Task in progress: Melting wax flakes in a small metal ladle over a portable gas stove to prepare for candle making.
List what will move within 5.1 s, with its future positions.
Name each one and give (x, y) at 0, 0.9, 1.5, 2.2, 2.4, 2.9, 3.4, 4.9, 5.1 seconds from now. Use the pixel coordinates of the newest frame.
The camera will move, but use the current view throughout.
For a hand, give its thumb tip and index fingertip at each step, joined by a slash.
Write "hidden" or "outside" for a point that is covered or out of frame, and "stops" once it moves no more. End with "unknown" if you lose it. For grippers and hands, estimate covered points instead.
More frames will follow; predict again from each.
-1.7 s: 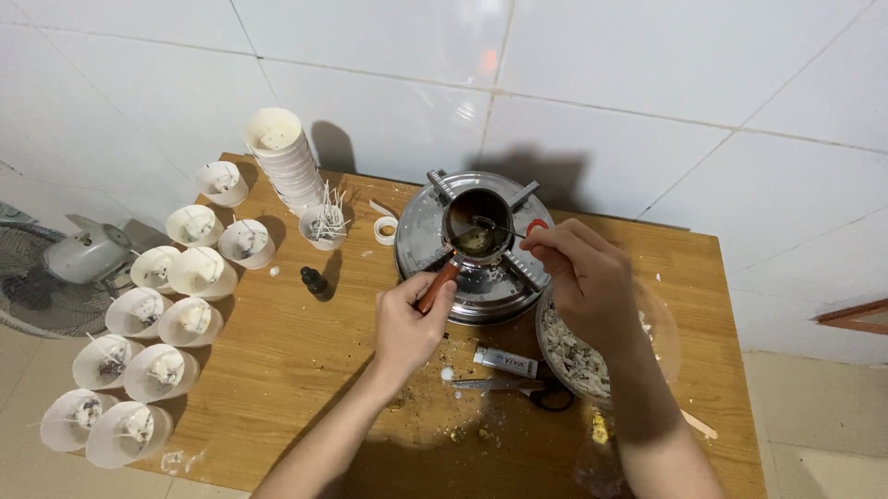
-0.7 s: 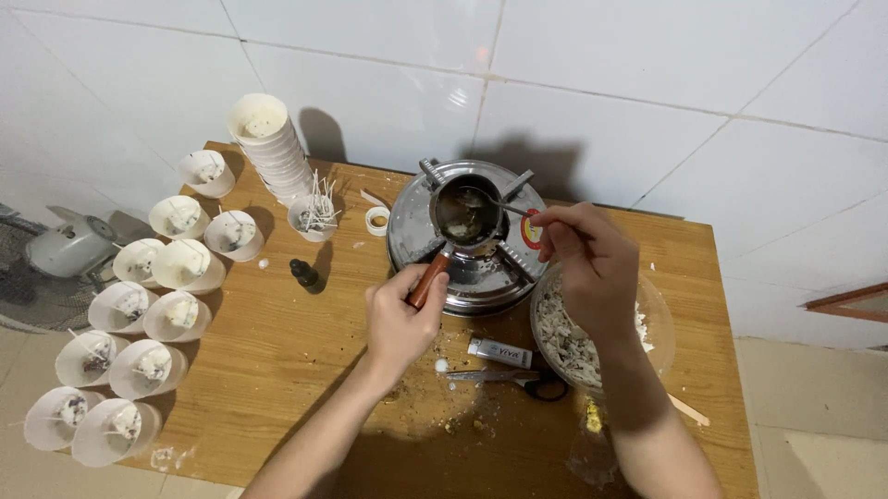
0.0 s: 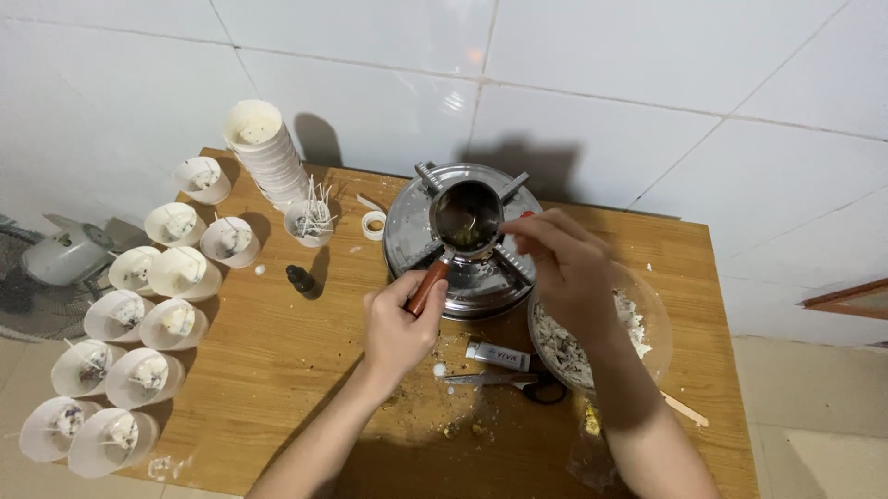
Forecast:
small metal ladle with wooden handle: (465, 222) (476, 163) (453, 157) (497, 179) (497, 179) (516, 185) (514, 191) (494, 183) (500, 184)
metal spoon: (491, 230) (519, 160) (503, 172) (528, 177) (539, 161) (551, 144) (554, 160) (536, 160) (537, 145)
left hand: (444, 286)/(447, 287) (429, 207)/(425, 228) (411, 196)/(413, 221) (458, 222)/(457, 241) (456, 222)/(457, 239) (465, 224)/(467, 242) (462, 223)/(463, 245) (436, 217)/(439, 240) (436, 217)/(437, 241)
right hand: (522, 226)/(502, 229) (555, 133)/(542, 150) (688, 119)/(654, 174) (553, 141)/(530, 175) (557, 118)/(560, 160) (556, 104)/(556, 136) (553, 122)/(561, 145) (545, 115)/(538, 142) (546, 105)/(543, 128)

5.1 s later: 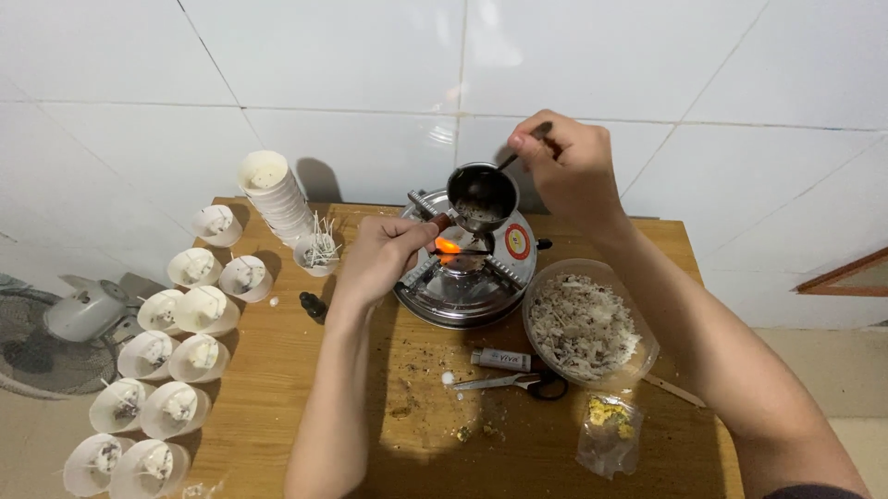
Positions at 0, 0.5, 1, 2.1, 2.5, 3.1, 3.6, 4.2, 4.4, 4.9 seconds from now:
small metal ladle with wooden handle: (480, 198) (479, 210) stops
metal spoon: (506, 162) (505, 186) (512, 184) (511, 210) (508, 216) (509, 220) (522, 210) (511, 214) (528, 212) (512, 221)
right hand: (509, 128)/(510, 148) (502, 159)/(502, 176) (518, 153)/(518, 173) (543, 206)/(527, 211) (538, 208)/(522, 217) (541, 211)/(526, 221) (555, 197)/(540, 216) (543, 209)/(524, 223) (562, 203)/(544, 218) (543, 214)/(524, 222)

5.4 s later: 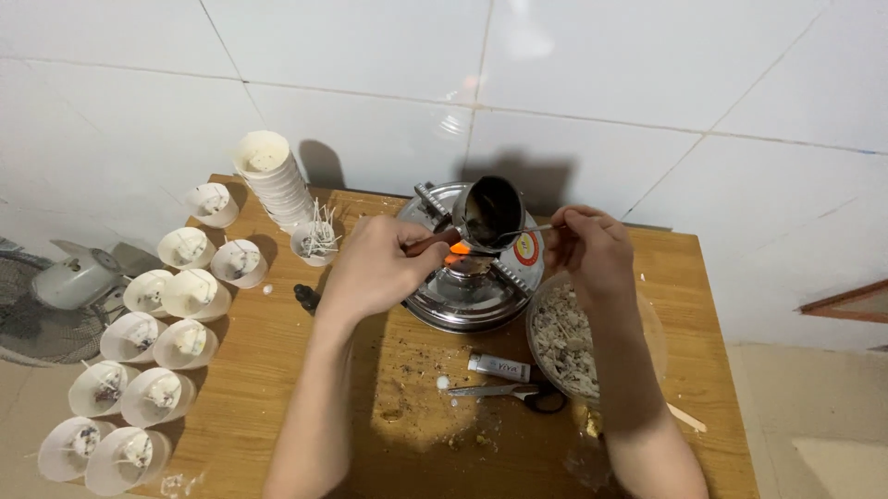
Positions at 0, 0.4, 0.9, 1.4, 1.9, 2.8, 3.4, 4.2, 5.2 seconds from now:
metal spoon: (526, 230) (539, 208) (535, 229) (534, 211) (534, 225) (534, 205) (545, 199) (519, 225) (541, 203)
right hand: (571, 212)/(556, 223) (591, 209)/(568, 216) (571, 215)/(552, 233) (591, 201)/(572, 209) (570, 212)/(551, 233) (574, 214)/(559, 227) (607, 201)/(586, 205) (567, 215)/(551, 223) (588, 212)/(569, 221)

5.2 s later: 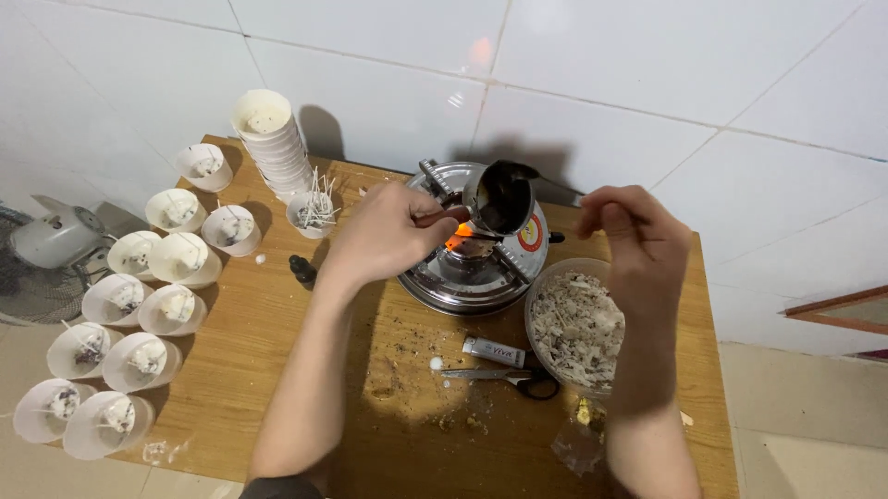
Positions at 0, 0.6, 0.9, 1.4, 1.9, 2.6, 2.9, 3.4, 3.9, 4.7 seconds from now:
small metal ladle with wooden handle: (498, 198) (502, 192) (506, 201) (501, 202) (501, 192) (504, 205) (479, 254) (414, 373) (402, 372) (390, 361)
metal spoon: (555, 184) (539, 194) (573, 188) (554, 200) (536, 201) (551, 223) (523, 252) (450, 347) (417, 364) (400, 365)
left hand: (450, 225)/(442, 248) (452, 226)/(444, 248) (451, 226)/(444, 243) (447, 228)/(442, 239) (443, 228)/(445, 236) (445, 233)/(435, 259) (418, 302)/(416, 327) (380, 430)/(384, 458) (382, 434)/(390, 451) (375, 424)/(382, 448)
right hand: (604, 197)/(582, 206) (603, 193)/(584, 199) (639, 197)/(613, 201) (600, 205)/(579, 216) (595, 197)/(578, 202) (598, 207)/(577, 224) (564, 233)/(542, 253) (462, 341)/(465, 344) (428, 362)/(432, 367) (424, 388)/(410, 379)

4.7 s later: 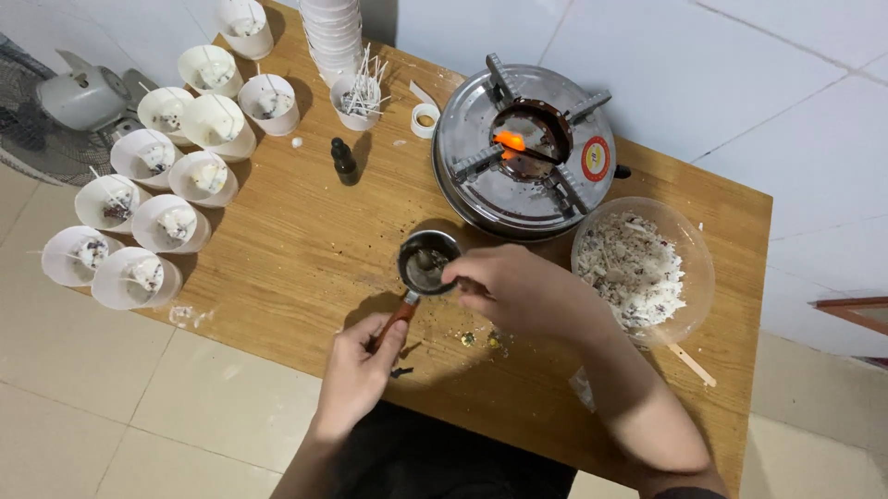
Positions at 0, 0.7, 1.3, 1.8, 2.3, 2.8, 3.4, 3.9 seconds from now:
small metal ladle with wooden handle: (427, 266) (419, 240) (417, 240) (401, 232) (402, 230) (395, 225) stops
metal spoon: (441, 269) (415, 254) stops
white paper cup: hidden hidden hidden hidden outside (470, 172) (478, 324) (478, 324)
black-handled scissors: (541, 307) (541, 307) (541, 307) (541, 307) (541, 307) (541, 307) (540, 306) (556, 326)
left hand: (403, 325)/(406, 349) (394, 316)/(403, 295) (387, 316)/(392, 286) (380, 311)/(395, 296) (383, 308)/(397, 292) (378, 302)/(391, 285) (369, 295)/(348, 267) (376, 307)/(344, 282)
right hand: (462, 297)/(446, 287) (543, 240)/(547, 234) (539, 222)/(540, 210) outside outside (483, 213)/(475, 210) (546, 341)/(535, 325) (569, 342)/(570, 333)

